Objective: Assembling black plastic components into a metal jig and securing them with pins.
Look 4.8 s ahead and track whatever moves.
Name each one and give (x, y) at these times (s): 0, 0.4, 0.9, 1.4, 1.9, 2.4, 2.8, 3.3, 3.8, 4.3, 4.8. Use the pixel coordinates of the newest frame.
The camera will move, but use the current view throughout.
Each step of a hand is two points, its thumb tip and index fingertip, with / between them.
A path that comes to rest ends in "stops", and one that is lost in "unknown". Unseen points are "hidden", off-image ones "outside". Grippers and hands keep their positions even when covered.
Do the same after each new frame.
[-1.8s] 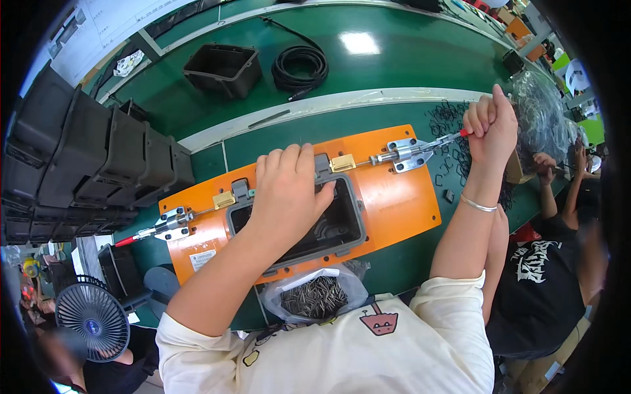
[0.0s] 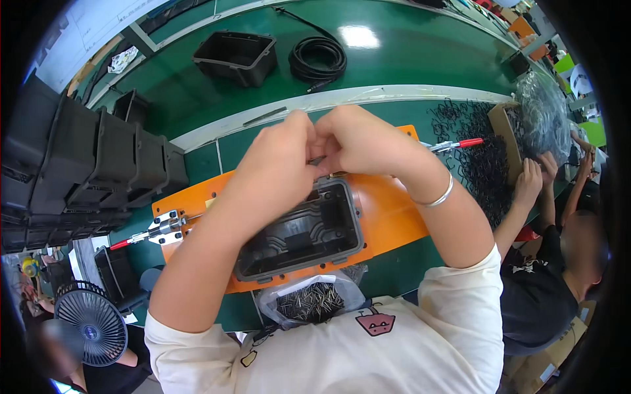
left hand: (311, 169)/(308, 142) (310, 172)/(313, 159) (310, 170)/(311, 163) (311, 167)/(312, 155) (317, 171)/(315, 157) (315, 209)/(304, 183) (321, 199)/(312, 185) (317, 205)/(301, 181) (309, 214)/(299, 187) (312, 217)/(302, 188) (314, 217)/(302, 187)
right hand: (328, 168)/(321, 153) (343, 177)/(340, 156) (383, 150)/(390, 120) (513, 113)/(506, 129) (512, 88)/(508, 115) (517, 97)/(505, 110) (515, 95)/(503, 116) (511, 105)/(504, 123) (329, 166)/(328, 150) (328, 170)/(327, 159) (325, 169)/(326, 159)

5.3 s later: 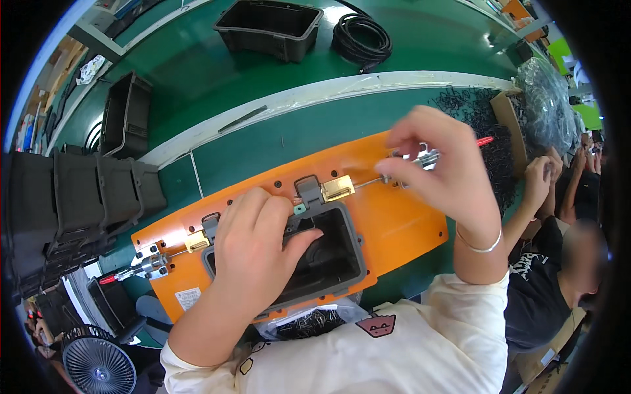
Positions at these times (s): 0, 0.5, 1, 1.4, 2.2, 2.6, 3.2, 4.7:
black plastic box: (298, 256) (293, 263) (279, 258) (287, 332) (289, 316) (285, 301) (433, 23) (446, 32)
black plastic box: (268, 30) (268, 30) (268, 30) (268, 30) (268, 30) (268, 30) (268, 30) (281, 252)
black plastic box: (125, 115) (125, 115) (125, 115) (125, 115) (125, 115) (125, 115) (125, 115) (157, 87)
small dark plastic latch: (309, 189) (309, 189) (310, 177) (352, 249) hidden hidden hidden hidden
left hand: (307, 239)/(288, 218) (297, 235)/(260, 226) (213, 265)/(192, 272) (227, 370)/(201, 384) (219, 295)/(204, 310) (222, 291)/(206, 300) (294, 285)/(270, 276) (208, 91)/(182, 96)
right hand: (386, 162)/(401, 144) (481, 146)/(485, 141) (352, 236)/(379, 232) (364, 284)/(395, 272) (353, 368)/(381, 377) (352, 357)/(384, 368) (416, 17)/(413, 24) (298, 303)/(294, 271)

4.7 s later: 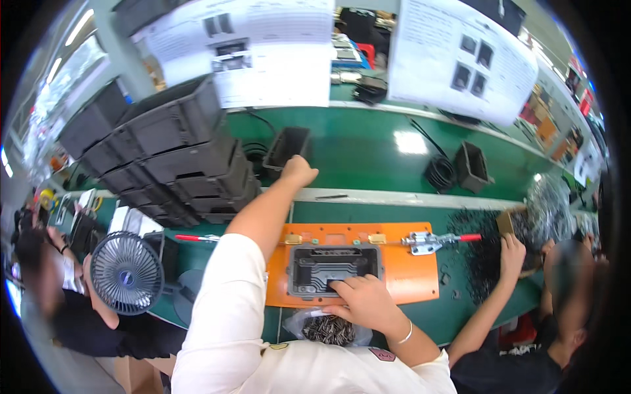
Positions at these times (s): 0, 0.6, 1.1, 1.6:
black plastic box: (287, 151) (222, 62) (155, 79) hidden
left hand: (318, 171)/(298, 165) (98, 101)/(110, 87) (111, 82)/(112, 75) (122, 181)/(108, 138)
right hand: (328, 312)/(335, 289) (330, 308)/(338, 289) (326, 309)/(337, 292) (444, 284)/(461, 278)

